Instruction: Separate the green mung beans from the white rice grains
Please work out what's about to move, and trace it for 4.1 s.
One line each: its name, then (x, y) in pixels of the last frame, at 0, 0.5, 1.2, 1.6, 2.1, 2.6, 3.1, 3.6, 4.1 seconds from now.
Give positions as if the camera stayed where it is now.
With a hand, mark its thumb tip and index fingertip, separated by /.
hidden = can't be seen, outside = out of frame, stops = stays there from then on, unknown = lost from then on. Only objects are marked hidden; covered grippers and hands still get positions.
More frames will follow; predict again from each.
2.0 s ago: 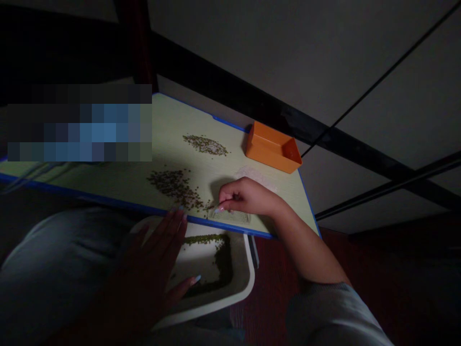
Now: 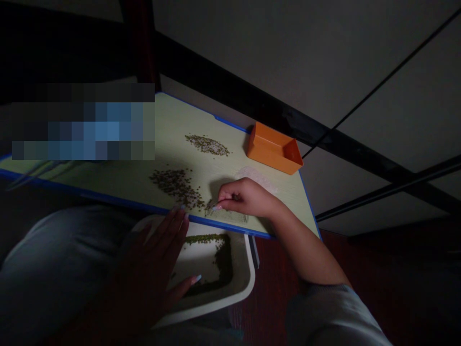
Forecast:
clear plastic scraper: (229, 212) (234, 207) (233, 206) (233, 206) (233, 210) (236, 208) stops
left hand: (200, 276)/(192, 222) (199, 276)/(191, 223) (200, 276)/(190, 223) (201, 278)/(192, 223) (200, 276)/(191, 223) (194, 272)/(190, 225) (187, 272)/(186, 226) stops
right hand: (215, 210)/(225, 209) (223, 201)/(230, 202) (224, 197)/(230, 198) (222, 200)/(229, 201) (223, 204)/(230, 205) (223, 204)/(231, 205) (225, 196)/(232, 197) (220, 197)/(226, 198) (222, 200)/(228, 201)

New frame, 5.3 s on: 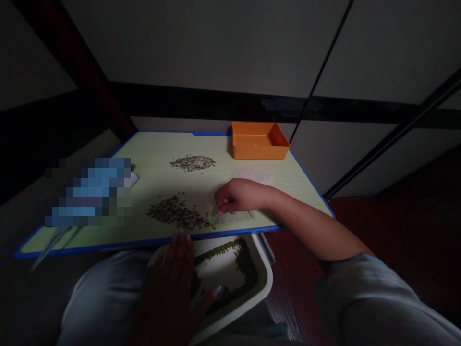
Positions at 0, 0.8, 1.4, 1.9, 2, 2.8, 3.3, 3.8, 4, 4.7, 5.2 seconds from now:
right hand: (219, 215)/(225, 213) (216, 214)/(222, 211) (217, 221)/(223, 218) (216, 221)/(223, 218) (216, 221)/(224, 218) (214, 219)/(222, 218) (216, 216)/(225, 215) (221, 211)/(228, 211) (220, 213)/(228, 212) (222, 204)/(229, 205) (218, 206)/(226, 206)

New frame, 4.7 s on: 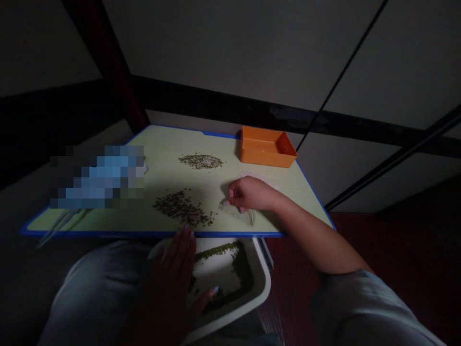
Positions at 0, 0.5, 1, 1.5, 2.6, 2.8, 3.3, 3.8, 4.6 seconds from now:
clear plastic scraper: (237, 211) (236, 212) (236, 213) (235, 215) (231, 213) (233, 206) (235, 188) (217, 203) (228, 215)
right hand: (227, 205)/(234, 206) (224, 206)/(231, 207) (223, 205)/(232, 207) (221, 210)/(230, 210) (220, 205)/(228, 205) (224, 197)/(230, 198) (230, 179)/(234, 180) (209, 196)/(213, 197) (215, 212)/(218, 212)

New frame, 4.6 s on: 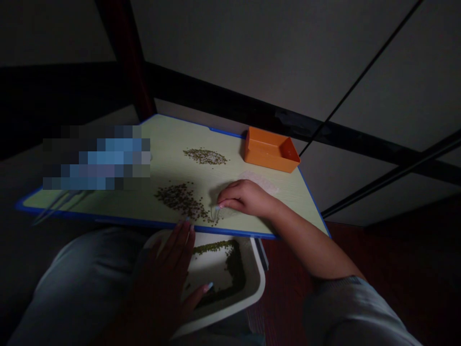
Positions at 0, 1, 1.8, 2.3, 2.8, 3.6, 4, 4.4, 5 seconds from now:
right hand: (217, 208)/(219, 209) (223, 209)/(229, 211) (228, 200)/(234, 202) (226, 206)/(232, 208) (223, 211)/(230, 212) (223, 211)/(230, 213) (221, 213)/(228, 215) (219, 213)/(225, 214) (224, 208)/(232, 209)

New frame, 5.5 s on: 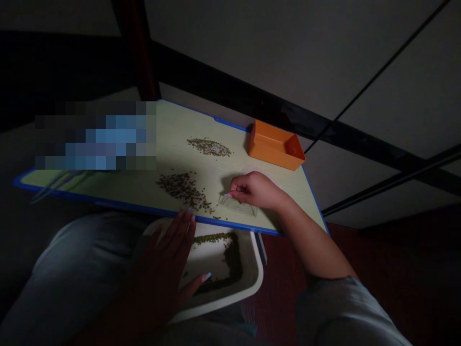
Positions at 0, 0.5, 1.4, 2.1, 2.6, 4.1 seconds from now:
clear plastic scraper: (238, 204) (236, 205) (233, 207) (231, 209) (237, 214) (235, 204)
right hand: (229, 196)/(235, 198) (226, 199)/(232, 201) (222, 200)/(228, 201) (220, 204)/(224, 206) (226, 207)/(237, 208) (226, 197)/(232, 199)

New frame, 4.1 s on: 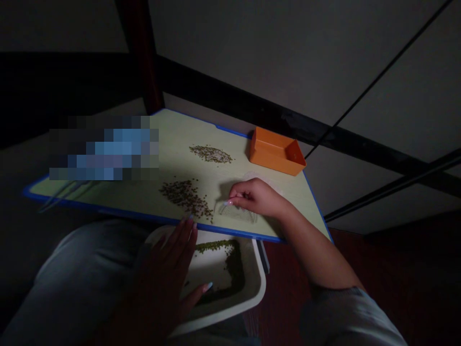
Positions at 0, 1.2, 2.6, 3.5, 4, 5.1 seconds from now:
clear plastic scraper: (237, 211) (237, 216) (235, 216) (235, 211) (233, 215) (256, 186)
right hand: (228, 205)/(234, 206) (223, 213)/(231, 213) (224, 209)/(232, 210) (226, 203)/(233, 205) (223, 207)/(230, 209) (251, 177)/(256, 179)

